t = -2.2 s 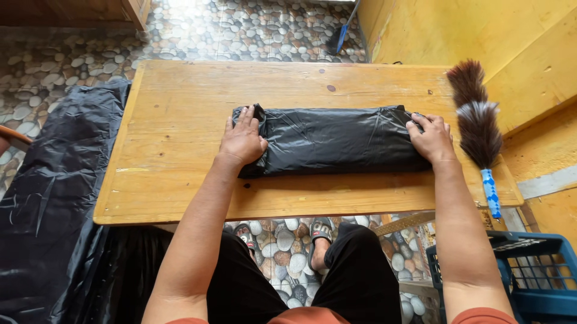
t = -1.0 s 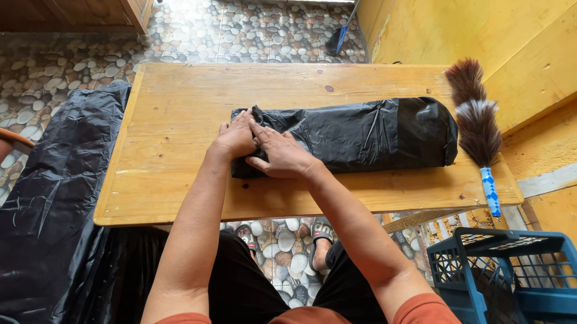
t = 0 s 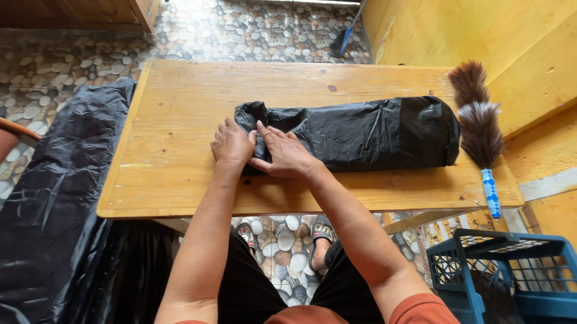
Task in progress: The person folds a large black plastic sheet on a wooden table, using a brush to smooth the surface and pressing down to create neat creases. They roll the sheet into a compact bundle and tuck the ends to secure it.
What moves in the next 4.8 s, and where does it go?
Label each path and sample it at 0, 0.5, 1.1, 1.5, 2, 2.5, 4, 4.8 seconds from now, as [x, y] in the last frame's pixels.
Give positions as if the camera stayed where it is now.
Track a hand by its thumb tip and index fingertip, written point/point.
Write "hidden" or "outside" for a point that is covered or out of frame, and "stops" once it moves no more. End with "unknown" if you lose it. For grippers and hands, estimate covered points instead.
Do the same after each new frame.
left hand: [256, 133]/[231, 125] [253, 133]/[255, 116] [254, 133]/[255, 116] [253, 133]/[254, 116] [255, 135]/[250, 112] [256, 127]/[245, 109] [254, 134]/[230, 126] [252, 136]/[228, 126]
right hand: [250, 164]/[258, 122] [369, 122]/[376, 109] [395, 122]/[410, 114] [256, 164]/[257, 118] [257, 164]/[260, 127] [255, 165]/[258, 127] [373, 125]/[383, 110] [338, 128]/[343, 108]

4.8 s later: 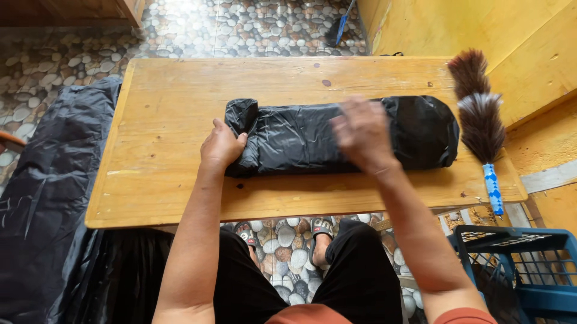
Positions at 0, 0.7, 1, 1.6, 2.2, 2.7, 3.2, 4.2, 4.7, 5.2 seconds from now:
folded black plastic sheet: [335, 138] [342, 139] [343, 139] [349, 139] [355, 129] [359, 136] [356, 138] [354, 136] [353, 137] [350, 138]
left hand: [244, 135]/[219, 126] [245, 131]/[224, 134] [245, 153]/[221, 159] [258, 153]/[239, 138] [280, 166]/[268, 132] [269, 158]/[271, 133] [272, 157]/[272, 136] [272, 158]/[273, 139] [287, 133]/[272, 143] [307, 140]/[288, 124]
right hand: [333, 125]/[338, 104] [247, 167]/[244, 117] [246, 165]/[245, 117] [259, 146]/[251, 106] [266, 113]/[269, 98] [276, 113]/[277, 89] [352, 114]/[362, 97] [284, 144]/[284, 123] [282, 145]/[273, 128] [360, 127]/[361, 115]

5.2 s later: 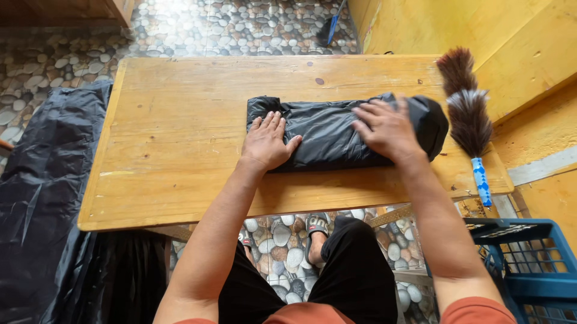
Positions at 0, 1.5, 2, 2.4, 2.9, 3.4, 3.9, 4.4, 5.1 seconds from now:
left hand: [302, 136]/[282, 121] [302, 144]/[298, 122] [302, 143]/[298, 123] [302, 143]/[297, 125] [302, 142]/[297, 124] [302, 144]/[298, 125] [303, 146]/[296, 127] [306, 147]/[298, 130] [319, 143]/[295, 133]
right hand: [354, 123]/[354, 112] [360, 125]/[363, 112] [331, 133]/[337, 113] [352, 125]/[352, 112] [379, 124]/[382, 111] [386, 119]/[383, 110] [397, 122]/[423, 110] [399, 121]/[421, 133] [383, 132]/[394, 131]

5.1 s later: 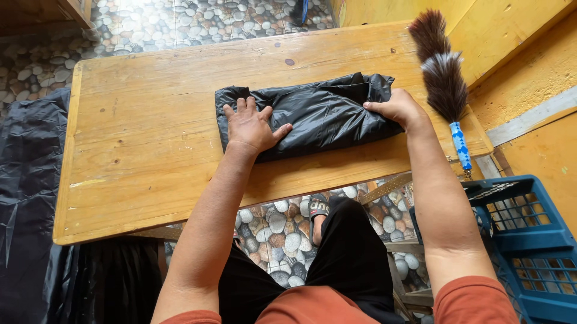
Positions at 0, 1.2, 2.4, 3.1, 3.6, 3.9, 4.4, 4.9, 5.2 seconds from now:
folded black plastic sheet: [310, 118] [315, 118] [325, 114] [316, 117] [316, 117] [312, 117] [310, 117] [309, 118] [306, 121]
left hand: [293, 126]/[268, 118] [291, 127]/[268, 120] [244, 115]/[249, 90] [277, 124]/[243, 105] [279, 124]/[245, 105] [278, 126]/[245, 104] [278, 126]/[247, 107] [278, 131]/[259, 100] [273, 130]/[297, 114]
right hand: [359, 107]/[370, 104] [295, 121]/[296, 101] [244, 150]/[248, 142] [321, 117]/[327, 100] [367, 105]/[360, 98] [369, 107]/[415, 95] [367, 109]/[386, 106] [359, 110]/[374, 106] [361, 109]/[376, 103]

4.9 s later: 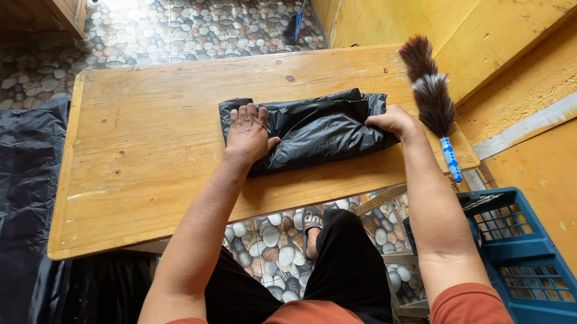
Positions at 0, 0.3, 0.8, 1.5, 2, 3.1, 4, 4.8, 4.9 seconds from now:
left hand: [279, 144]/[261, 113] [275, 143]/[298, 128] [279, 143]/[300, 131] [293, 148]/[298, 135] [294, 149]/[298, 137] [301, 148]/[324, 130] stops
right hand: [356, 125]/[369, 121] [357, 124]/[370, 119] [353, 112]/[377, 116] [361, 118]/[372, 113] [351, 109]/[378, 104] [363, 123]/[365, 103] [349, 102]/[355, 115] [345, 120]/[347, 114] [340, 120]/[345, 121]

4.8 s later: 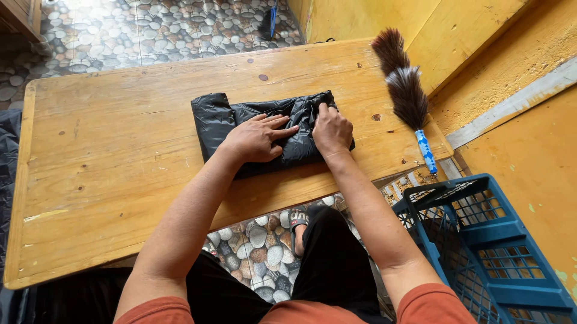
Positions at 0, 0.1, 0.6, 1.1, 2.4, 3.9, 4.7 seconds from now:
folded black plastic sheet: [274, 133] [275, 133] [273, 133] [271, 134] [264, 133] [259, 133] [247, 137]
left hand: [277, 148]/[299, 130] [278, 149]/[298, 130] [279, 148]/[300, 129] [277, 148]/[298, 130] [280, 148]/[298, 131] [277, 148]/[294, 130] [268, 108]/[270, 116]
right hand: [321, 116]/[323, 110] [317, 116]/[322, 117] [325, 122]/[323, 113] [322, 125]/[346, 111] [306, 122]/[299, 104] [297, 132]/[313, 112] [271, 131]/[271, 126]

